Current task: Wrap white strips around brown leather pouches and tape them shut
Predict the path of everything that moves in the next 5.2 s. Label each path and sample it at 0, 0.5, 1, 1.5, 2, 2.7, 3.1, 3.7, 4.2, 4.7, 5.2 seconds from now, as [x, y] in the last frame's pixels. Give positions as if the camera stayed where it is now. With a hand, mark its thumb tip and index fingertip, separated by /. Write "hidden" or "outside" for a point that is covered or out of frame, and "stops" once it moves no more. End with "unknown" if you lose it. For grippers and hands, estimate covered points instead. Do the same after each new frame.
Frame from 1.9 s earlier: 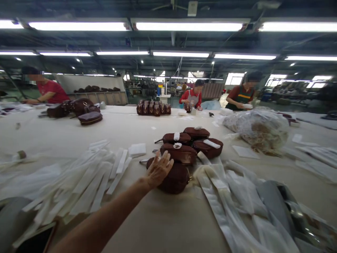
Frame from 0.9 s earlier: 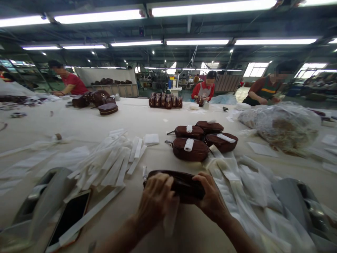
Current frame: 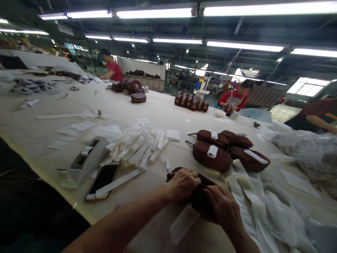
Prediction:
brown leather pouch with white wrapping: [196, 193] [196, 190] [193, 190] [190, 191] [192, 192] [191, 193] [191, 192] [195, 212] [190, 226] [190, 228] [188, 230]
left hand: [193, 184]/[196, 184] [184, 185]/[188, 178] [185, 195]/[193, 190] [194, 212]/[193, 215] [196, 209]/[194, 213] [198, 209]/[195, 212] [199, 205]/[197, 207] [185, 222]/[188, 217] [179, 234]/[174, 238] [180, 229]/[177, 224] [185, 230]/[175, 222]
right hand: [206, 190]/[205, 188] [205, 196]/[205, 187] [205, 195]/[207, 190] [201, 195]/[202, 180] [202, 197]/[200, 190] [201, 199]/[200, 194] [201, 200]/[200, 196] [197, 211]/[200, 209] [191, 217]/[191, 214] [192, 221]/[190, 214] [191, 224]/[189, 218]

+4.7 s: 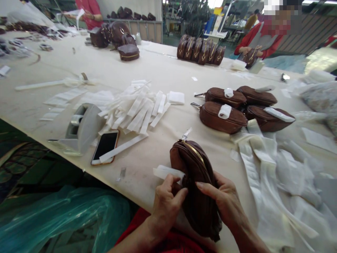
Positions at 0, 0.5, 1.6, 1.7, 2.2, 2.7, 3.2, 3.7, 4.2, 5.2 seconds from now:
left hand: [186, 188]/[182, 184] [190, 189]/[180, 182] [174, 183]/[180, 180] [175, 180]/[180, 177] [179, 170]/[179, 174] [183, 168]/[185, 166] [178, 171]/[180, 176] [182, 173]/[187, 171] [179, 178]/[182, 184] [197, 192]/[199, 185]
right hand: [198, 184]/[196, 176] [197, 187]/[195, 180] [210, 174]/[202, 174] [209, 173]/[202, 172] [209, 168]/[203, 169] [209, 164]/[204, 168] [209, 163]/[206, 168] [210, 163]/[205, 168] [209, 164]/[206, 171] [221, 187]/[211, 178]

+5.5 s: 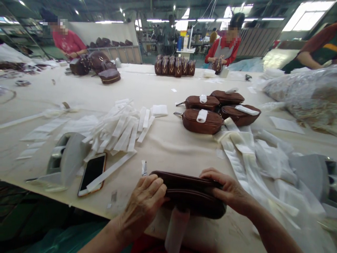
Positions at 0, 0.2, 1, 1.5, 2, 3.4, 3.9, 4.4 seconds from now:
brown leather pouch with white wrapping: [186, 194] [186, 193] [194, 190] [191, 187] [194, 184] hidden [185, 182] [185, 182]
narrow white strip: hidden hidden hidden hidden hidden [142, 126] [186, 140] hidden
left hand: [167, 192]/[167, 190] [168, 189]/[167, 192] [175, 186]/[176, 172] [192, 188]/[190, 169] unknown
right hand: [211, 190]/[200, 185] [214, 190]/[203, 183] [215, 193]/[212, 181] [211, 186]/[210, 178] [204, 184]/[204, 176] unknown

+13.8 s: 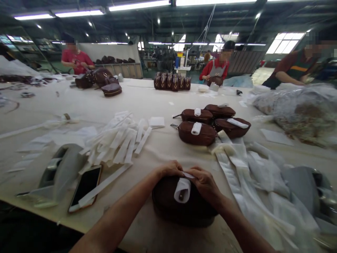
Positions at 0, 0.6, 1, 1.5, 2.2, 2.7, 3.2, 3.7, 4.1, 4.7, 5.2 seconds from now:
brown leather pouch with white wrapping: [183, 200] [184, 200] [185, 201] [186, 202] [187, 199] [186, 200] [187, 197] [187, 194] [186, 193] [185, 193] [185, 190]
left hand: [184, 176]/[183, 177] [179, 177]/[183, 173] [179, 178]/[182, 174] [179, 177]/[181, 174] [185, 246]/[194, 206] [180, 218]/[192, 207] [181, 214]/[191, 205] [179, 209]/[189, 202] [180, 207]/[190, 198] [181, 204]/[190, 195] [181, 211]/[189, 203]
right hand: [190, 176]/[181, 173] [184, 190]/[181, 187] [187, 198]/[182, 194] [188, 214]/[179, 204] [190, 218]/[184, 212] [203, 238]/[195, 228] [205, 220]/[196, 210] [201, 211]/[195, 201] [199, 208]/[194, 199] [196, 204]/[192, 198] [199, 206]/[191, 202]

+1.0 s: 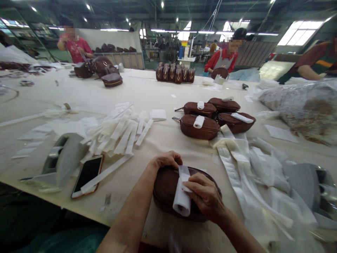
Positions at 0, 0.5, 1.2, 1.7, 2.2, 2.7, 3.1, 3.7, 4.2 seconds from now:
brown leather pouch with white wrapping: [184, 193] [185, 194] [187, 190] [186, 191] [187, 189] [187, 186] [185, 185] [185, 185] [185, 182]
left hand: [179, 170]/[182, 167] [179, 170]/[181, 166] [184, 234]/[194, 197] [179, 208]/[191, 198] [180, 204]/[191, 196] [178, 200]/[189, 193] [180, 198]/[190, 190] [181, 195]/[190, 186] [181, 202]/[189, 194]
right hand: [187, 189]/[182, 186] [188, 204]/[179, 195] [190, 209]/[183, 202] [201, 227]/[194, 218] [204, 210]/[196, 201] [201, 202]/[195, 193] [198, 199]/[194, 191] [196, 195]/[191, 189] [198, 197]/[190, 194]

